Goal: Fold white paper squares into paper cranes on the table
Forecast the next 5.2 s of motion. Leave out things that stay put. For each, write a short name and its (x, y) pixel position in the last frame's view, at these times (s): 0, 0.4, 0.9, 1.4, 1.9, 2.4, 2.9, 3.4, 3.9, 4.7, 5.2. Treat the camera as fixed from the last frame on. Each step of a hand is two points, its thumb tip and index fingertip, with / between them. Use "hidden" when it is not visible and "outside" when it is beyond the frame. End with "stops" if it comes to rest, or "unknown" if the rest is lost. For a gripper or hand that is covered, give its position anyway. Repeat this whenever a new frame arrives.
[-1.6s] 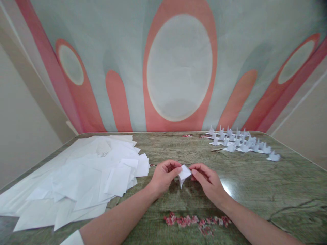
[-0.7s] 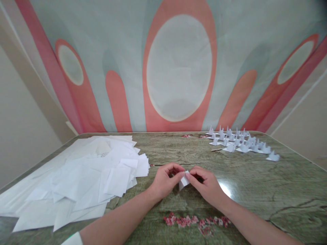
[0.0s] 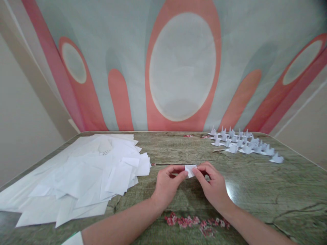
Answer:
small folded white paper: (191, 171) (190, 172) (188, 173) (189, 174) (189, 173) (189, 175) (188, 176) (188, 175) (188, 180) stops
left hand: (187, 172)/(186, 170) (187, 172)/(186, 171) (187, 173)/(184, 172) (186, 174)/(186, 175) (186, 175)/(188, 177) (186, 175)/(187, 177) (186, 176)/(187, 177) (188, 175)/(190, 171) (187, 175)/(190, 175) (191, 176)/(191, 176) (191, 177)/(187, 173)
right hand: (196, 171)/(195, 174) (195, 172)/(195, 175) (193, 175)/(192, 177) (193, 177)/(191, 178) (193, 177)/(191, 178) (192, 177)/(188, 177) (192, 178)/(187, 178) (192, 177)/(190, 179) (193, 178)/(193, 182) (191, 175)/(191, 181) (190, 175)/(189, 180)

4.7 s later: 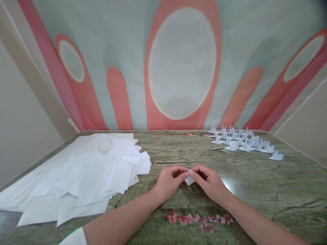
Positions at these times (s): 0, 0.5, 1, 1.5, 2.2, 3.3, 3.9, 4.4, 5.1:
small folded white paper: (190, 179) (189, 178) (189, 177) (191, 176) (190, 172) (187, 174) (187, 173) stops
left hand: (191, 174)/(191, 174) (191, 175)/(188, 171) (192, 181)/(189, 171) (191, 183)/(190, 171) (187, 174)/(189, 165) (186, 171)/(188, 165) (186, 171)/(185, 171) (185, 171)/(184, 173) (184, 168)/(180, 170)
right hand: (191, 173)/(191, 179) (190, 173)/(189, 178) (190, 173)/(189, 177) (193, 171)/(193, 176) (193, 169)/(191, 169) (190, 174)/(190, 175) (191, 172)/(188, 173) (191, 173)/(188, 173) (191, 173)/(188, 176)

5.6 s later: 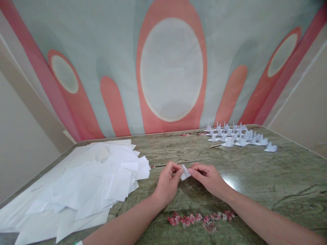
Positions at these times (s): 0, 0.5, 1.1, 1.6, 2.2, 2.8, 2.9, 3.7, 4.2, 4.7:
left hand: (183, 169)/(181, 172) (184, 172)/(184, 174) (187, 174)/(185, 176) stops

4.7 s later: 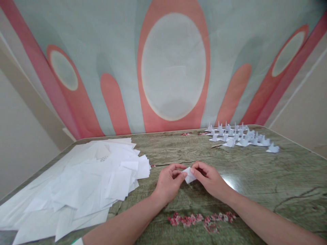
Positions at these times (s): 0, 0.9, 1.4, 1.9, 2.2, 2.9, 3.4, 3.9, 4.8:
small folded white paper: (189, 176) (185, 171) (185, 174) (187, 175) (187, 173) (187, 168) (187, 168) (188, 169) (186, 176)
left hand: (187, 174)/(186, 170) (184, 169)/(182, 167) (189, 175)/(185, 169) (188, 173)/(185, 168) (188, 171)/(187, 168) (184, 168)/(184, 164) (188, 172)/(185, 166) (188, 172)/(189, 169) (183, 167)/(190, 174)
right hand: (192, 171)/(192, 175) (190, 173)/(192, 178) (191, 176)/(193, 182) (191, 173)/(193, 179) (192, 172)/(193, 177) (189, 173)/(194, 182) (190, 174)/(194, 181) (191, 171)/(192, 173) (191, 174)/(194, 180)

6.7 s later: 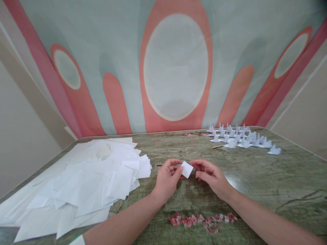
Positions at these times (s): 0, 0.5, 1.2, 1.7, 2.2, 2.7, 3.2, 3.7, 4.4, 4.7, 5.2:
left hand: (185, 168)/(181, 164) (185, 171)/(186, 169) (182, 172)/(188, 169) (186, 179)/(191, 173) (183, 188)/(186, 184) (182, 192)/(187, 183) (186, 192)/(190, 179) (189, 192)/(188, 180) stops
right hand: (196, 172)/(191, 165) (194, 170)/(193, 166) (198, 177)/(191, 170) (193, 178)/(189, 178) (192, 179)/(189, 180) (191, 175)/(190, 179) (192, 173)/(193, 179) (193, 173)/(194, 178) (192, 173)/(193, 177) (193, 174)/(192, 175) (194, 171)/(190, 173)

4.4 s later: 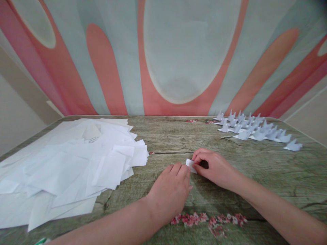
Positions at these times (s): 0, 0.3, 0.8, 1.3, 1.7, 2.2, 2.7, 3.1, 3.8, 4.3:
small folded white paper: (191, 165) (190, 165) (191, 165) (190, 163) (191, 165) (190, 165) (191, 166) (192, 171) stops
left hand: (192, 188)/(189, 173) (192, 187)/(190, 173) (192, 186)/(189, 171) (192, 185)/(190, 169) (191, 184)/(189, 170) (185, 176)/(186, 175) (182, 171)/(193, 162) (185, 172)/(195, 169) (186, 172)/(191, 171) (190, 179)/(193, 178)
right hand: (196, 165)/(197, 170) (196, 166)/(195, 168) (199, 163)/(193, 165) (205, 177)/(193, 169) (206, 177)/(195, 168) (206, 177)/(195, 169) (207, 177)/(194, 169) (202, 180)/(193, 172) (198, 181)/(191, 174) (198, 176)/(191, 174)

